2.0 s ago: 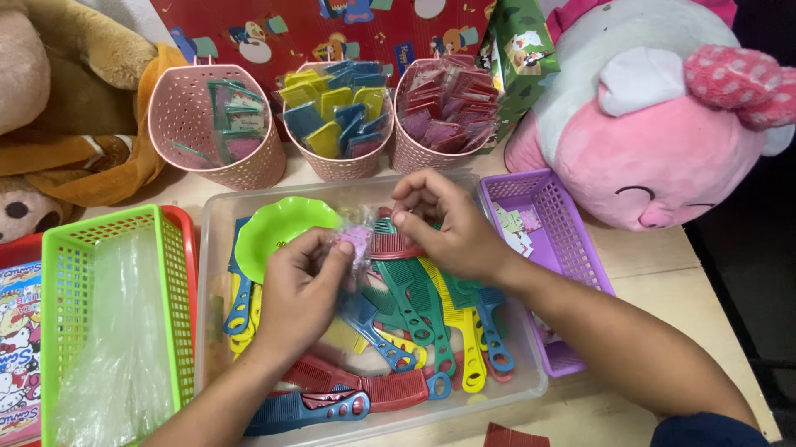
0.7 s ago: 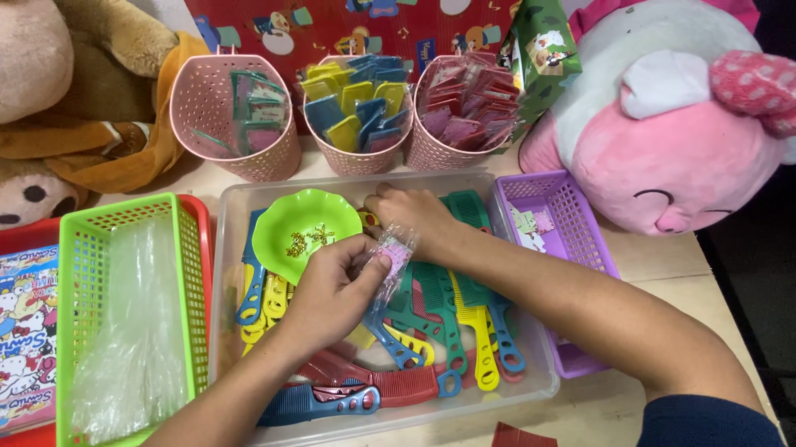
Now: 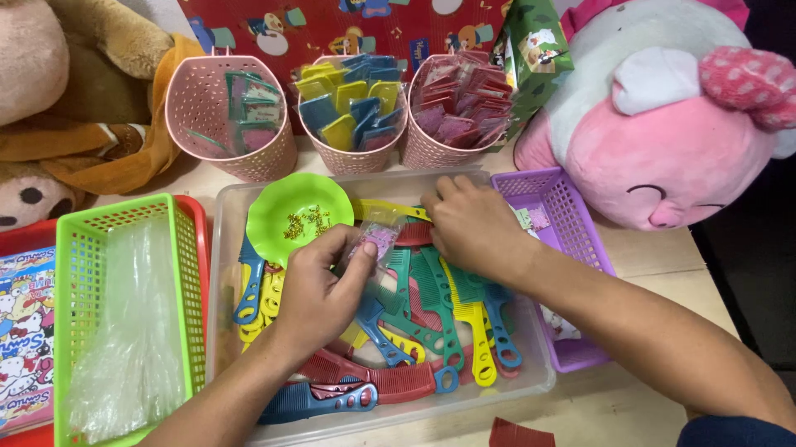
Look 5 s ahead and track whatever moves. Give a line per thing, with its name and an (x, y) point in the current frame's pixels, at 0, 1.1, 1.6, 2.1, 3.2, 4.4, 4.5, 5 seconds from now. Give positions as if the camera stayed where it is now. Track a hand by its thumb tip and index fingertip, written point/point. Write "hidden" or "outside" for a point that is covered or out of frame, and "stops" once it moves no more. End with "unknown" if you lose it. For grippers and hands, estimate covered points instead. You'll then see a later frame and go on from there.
yellow plastic comb: (396, 210) (379, 205) (406, 204) (388, 231) (402, 224) (405, 219) (405, 220) (418, 204)
clear plastic sleeve with pink label: (372, 248) (369, 252) (343, 247) (362, 260) (370, 265) (364, 255) (364, 257) (353, 250)
left hand: (367, 245)/(373, 254) (366, 246)/(371, 252) (335, 226)/(346, 239) (350, 232)/(357, 239) (353, 222)/(367, 233) (358, 231)/(348, 244) (358, 235)/(349, 248) (346, 228)/(347, 239)
right hand: (436, 231)/(434, 209) (397, 226)/(397, 203) (423, 229)/(427, 216) (394, 245)/(400, 238) (396, 241)/(390, 197) (419, 214)/(397, 198) (421, 212)/(399, 199) (422, 207)/(414, 193)

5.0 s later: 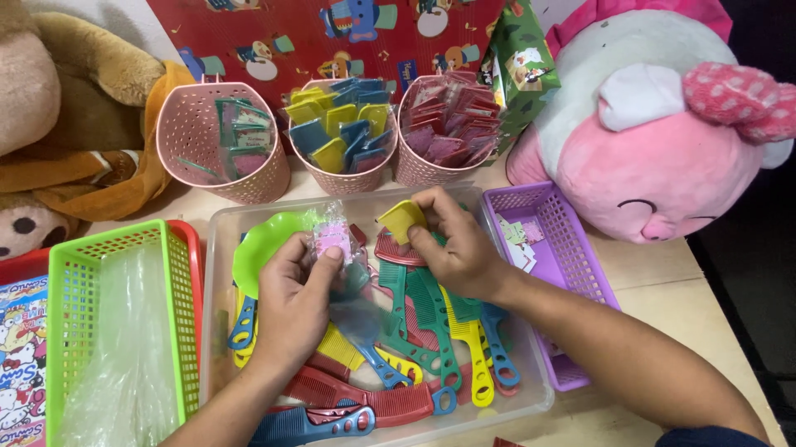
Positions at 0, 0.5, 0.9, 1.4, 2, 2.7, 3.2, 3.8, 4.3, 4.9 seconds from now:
yellow plastic comb: (408, 222) (406, 242) (403, 249) (399, 260) (398, 258) (422, 237) (425, 239) (425, 233) (410, 240) (391, 245)
clear plastic sleeve with pink label: (345, 271) (358, 279) (370, 285) (368, 291) (363, 292) (371, 281) (379, 282) (367, 281) (368, 290) (364, 295)
left hand: (337, 249)/(337, 261) (352, 255)/(349, 265) (367, 266)/(365, 275) (364, 265)/(364, 274) (351, 259)/(359, 262) (357, 255)/(369, 278) (377, 271)/(384, 271) (360, 261)/(366, 266) (373, 261)/(378, 267) (354, 258)/(354, 270)
right hand: (413, 226)/(404, 211) (400, 242)/(389, 233) (396, 251)/(373, 228) (398, 263)/(376, 228) (398, 261)/(384, 226) (390, 270)/(392, 230) (390, 252)/(392, 250) (400, 246)/(385, 219) (403, 245)/(400, 219) (385, 256)/(388, 231)

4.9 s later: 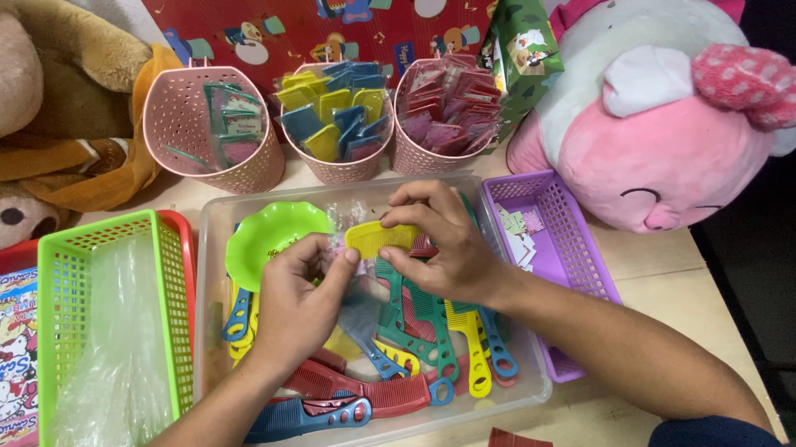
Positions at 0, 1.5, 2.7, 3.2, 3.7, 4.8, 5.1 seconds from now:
yellow plastic comb: (388, 237) (388, 223) (364, 225) (386, 207) (413, 211) (405, 232) (405, 232)
clear plastic sleeve with pink label: (361, 288) (360, 275) (343, 271) (345, 272) (336, 273) (352, 276) (357, 279)
left hand: (351, 250)/(350, 262) (345, 250)/(343, 268) (305, 231)/(314, 230) (317, 231)/(323, 237) (317, 237)/(322, 237) (343, 247)/(346, 243) (349, 250)/(349, 259)
right hand: (382, 248)/(385, 223) (388, 254)/(419, 255) (391, 239)/(404, 206) (422, 202)/(425, 191) (449, 188)/(450, 187) (396, 232)/(421, 252) (392, 231)/(420, 254)

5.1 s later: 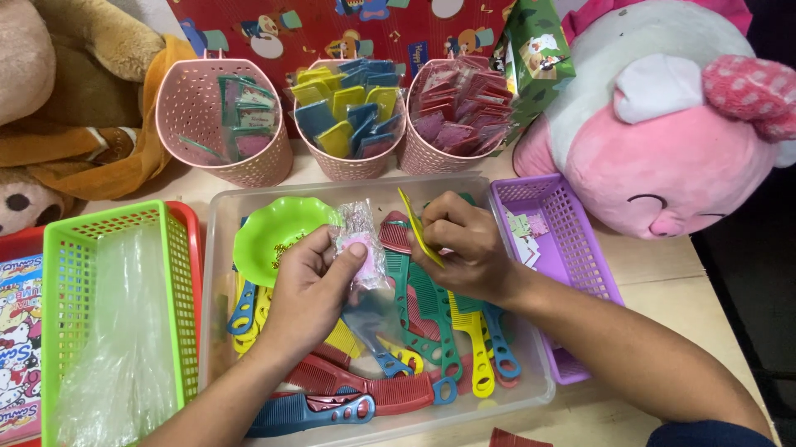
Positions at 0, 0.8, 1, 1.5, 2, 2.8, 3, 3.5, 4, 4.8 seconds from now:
yellow plastic comb: (418, 230) (416, 238) (422, 234) (399, 244) (393, 243) (433, 210) (429, 206) (418, 206) (366, 223) (384, 199)
clear plastic sleeve with pink label: (367, 276) (368, 279) (363, 279) (378, 280) (375, 290) (371, 286) (371, 291) (391, 309) (384, 288) (347, 263)
left hand: (360, 247)/(359, 256) (365, 250)/(362, 260) (349, 246)/(350, 255) (373, 260)/(371, 256) (365, 253)/(367, 251) (369, 257)/(371, 257) (361, 255)/(369, 254) (397, 289)/(398, 292) (377, 264)/(381, 260) (343, 238)/(343, 241)
right hand: (405, 229)/(432, 253) (402, 235)/(433, 257) (410, 238)/(435, 246) (413, 240)/(384, 215) (394, 250)/(385, 207) (453, 189)/(474, 181) (449, 182)/(481, 181) (436, 186)/(465, 155) (401, 225)/(404, 201) (408, 214)/(393, 221)

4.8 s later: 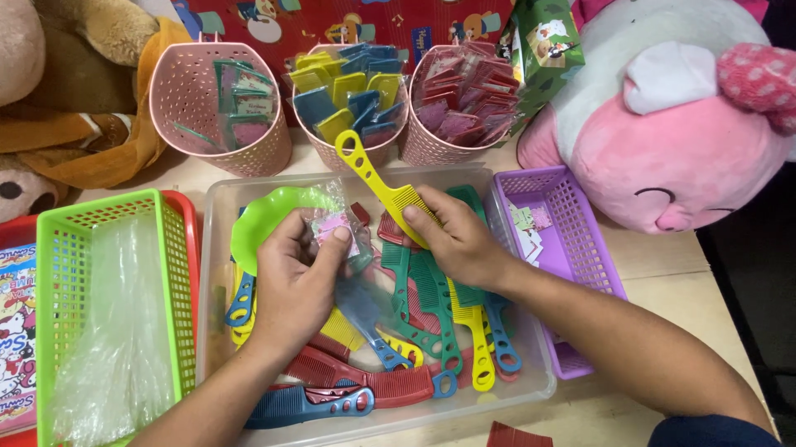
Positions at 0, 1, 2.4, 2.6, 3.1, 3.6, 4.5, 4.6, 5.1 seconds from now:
yellow plastic comb: (386, 191) (449, 167) (456, 165) (448, 171) (437, 175) (428, 184) (410, 196) stops
clear plastic sleeve with pink label: (347, 257) (367, 271) (371, 274) (369, 273) (373, 278) stops
left hand: (343, 231)/(343, 234) (367, 244)/(361, 263) (384, 256)/(379, 269) stops
right hand: (409, 207)/(394, 214) (425, 192)/(433, 188) (443, 179)/(438, 167) (432, 189)/(430, 180) (427, 193)/(433, 194) (415, 198)/(415, 212) (412, 205)/(414, 212) (410, 207)/(413, 216) (415, 208)/(453, 127)

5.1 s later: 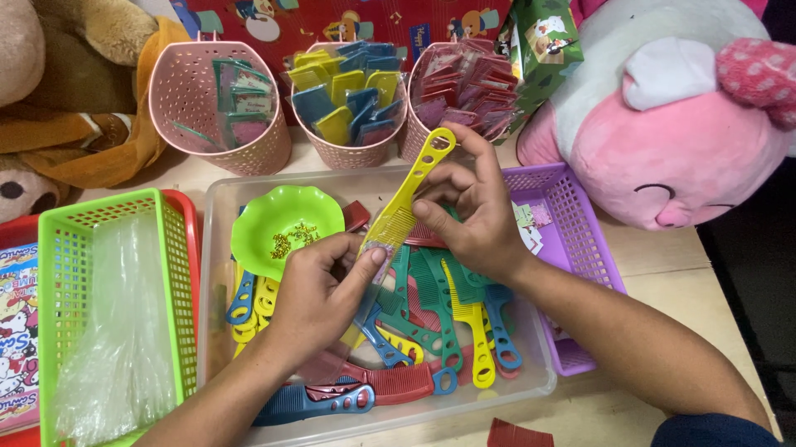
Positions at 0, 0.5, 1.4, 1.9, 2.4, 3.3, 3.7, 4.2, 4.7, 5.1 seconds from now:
yellow plastic comb: (405, 194) (400, 198) (393, 206) (391, 202) (391, 207) (386, 242) (375, 239) (370, 260) (372, 265) (376, 273)
clear plastic sleeve with pink label: (376, 271) (375, 270) (378, 268) (384, 259) (385, 258) (386, 253) (376, 248) (371, 263) (372, 267) (374, 274)
left hand: (381, 254)/(375, 268) (385, 252)/(381, 265) (379, 251)/(381, 255) (381, 253)/(383, 251) (381, 253)/(383, 244) (366, 246)/(353, 231) (369, 247)/(361, 233) (354, 241)/(362, 227) (360, 242)/(361, 238) (355, 237)/(365, 236)
right hand: (413, 205)/(451, 124) (405, 226)/(444, 128) (410, 212)/(431, 133) (413, 205)/(412, 209) (418, 202)/(415, 209) (406, 221)/(407, 226) (392, 216)/(393, 231) (367, 237)/(362, 218) (377, 234)/(376, 231) (383, 231)/(381, 225)

